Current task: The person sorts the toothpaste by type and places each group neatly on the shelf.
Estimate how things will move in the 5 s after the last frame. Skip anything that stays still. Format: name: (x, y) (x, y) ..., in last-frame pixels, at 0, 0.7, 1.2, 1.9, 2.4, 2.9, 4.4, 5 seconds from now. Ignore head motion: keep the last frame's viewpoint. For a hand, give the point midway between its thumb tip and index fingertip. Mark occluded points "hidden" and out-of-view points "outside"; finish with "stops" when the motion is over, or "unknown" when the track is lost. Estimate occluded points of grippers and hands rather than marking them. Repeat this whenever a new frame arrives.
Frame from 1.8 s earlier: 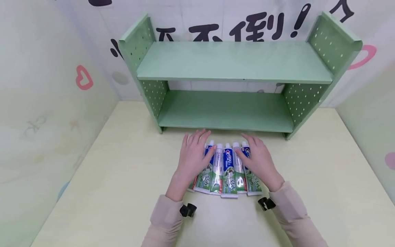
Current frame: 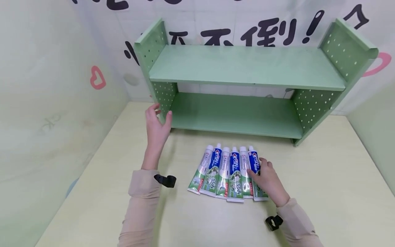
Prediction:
blue and green Crest toothpaste tube: (257, 174) (257, 174) (256, 175) (257, 177) (260, 179) (266, 172) (293, 131) (308, 101)
left hand: (158, 108) (154, 98) stops
right hand: (248, 164) (248, 171) (248, 172) (250, 180) (250, 181) (256, 170) (282, 130) (295, 102)

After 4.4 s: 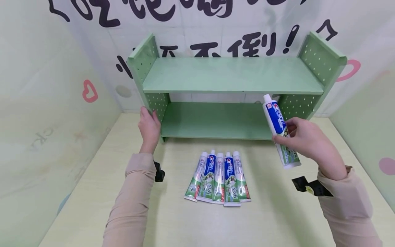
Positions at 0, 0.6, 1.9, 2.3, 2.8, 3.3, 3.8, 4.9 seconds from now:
blue and green Crest toothpaste tube: (281, 132) (292, 104) (282, 71) stops
right hand: (271, 132) (281, 105) (272, 75) (270, 75) (269, 76) (269, 74) (265, 69) (247, 121)

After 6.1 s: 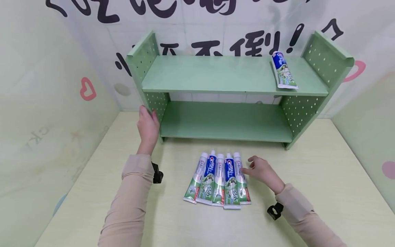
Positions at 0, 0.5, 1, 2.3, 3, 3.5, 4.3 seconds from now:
silver and green toothpaste tube: (241, 178) (241, 178) (242, 179) (243, 180) (255, 162) (261, 151) (267, 134)
right hand: (238, 166) (234, 172) (232, 175) (235, 174) (246, 156) (253, 145) (259, 128)

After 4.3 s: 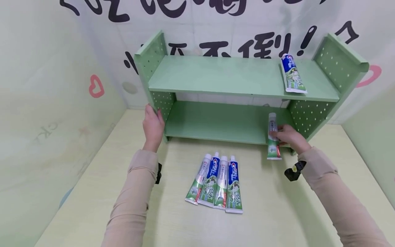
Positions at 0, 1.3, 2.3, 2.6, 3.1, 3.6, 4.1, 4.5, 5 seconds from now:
silver and green toothpaste tube: (273, 137) (272, 127) stops
right hand: (265, 131) (264, 122) (266, 119) (265, 117) (262, 120) (256, 124) (247, 135) (239, 145) (234, 155)

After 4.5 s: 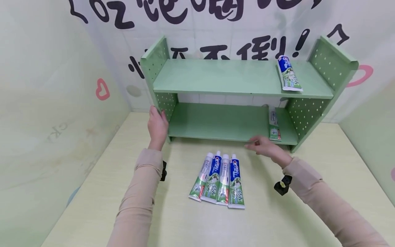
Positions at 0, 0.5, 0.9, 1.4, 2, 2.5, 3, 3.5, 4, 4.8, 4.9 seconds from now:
blue and green Crest toothpaste tube: (236, 182) (236, 182) (236, 182) (236, 182) (235, 182) (235, 183) (238, 182) (239, 176) (241, 169) (246, 146) (246, 143)
right hand: (240, 144) (235, 154) (233, 161) (231, 169) (228, 173) (226, 173) (229, 171) (228, 164) (229, 155) (234, 132) (234, 128)

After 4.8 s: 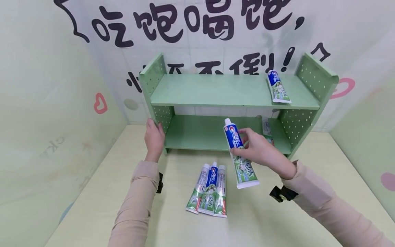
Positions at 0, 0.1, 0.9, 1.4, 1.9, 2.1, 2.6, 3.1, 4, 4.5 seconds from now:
blue and green Crest toothpaste tube: (240, 154) (241, 151) (240, 121) (239, 103) (237, 91) (236, 88) stops
right hand: (229, 140) (229, 137) (230, 109) (229, 95) (228, 88) (228, 86) (230, 84) (230, 85) (222, 101) (222, 126)

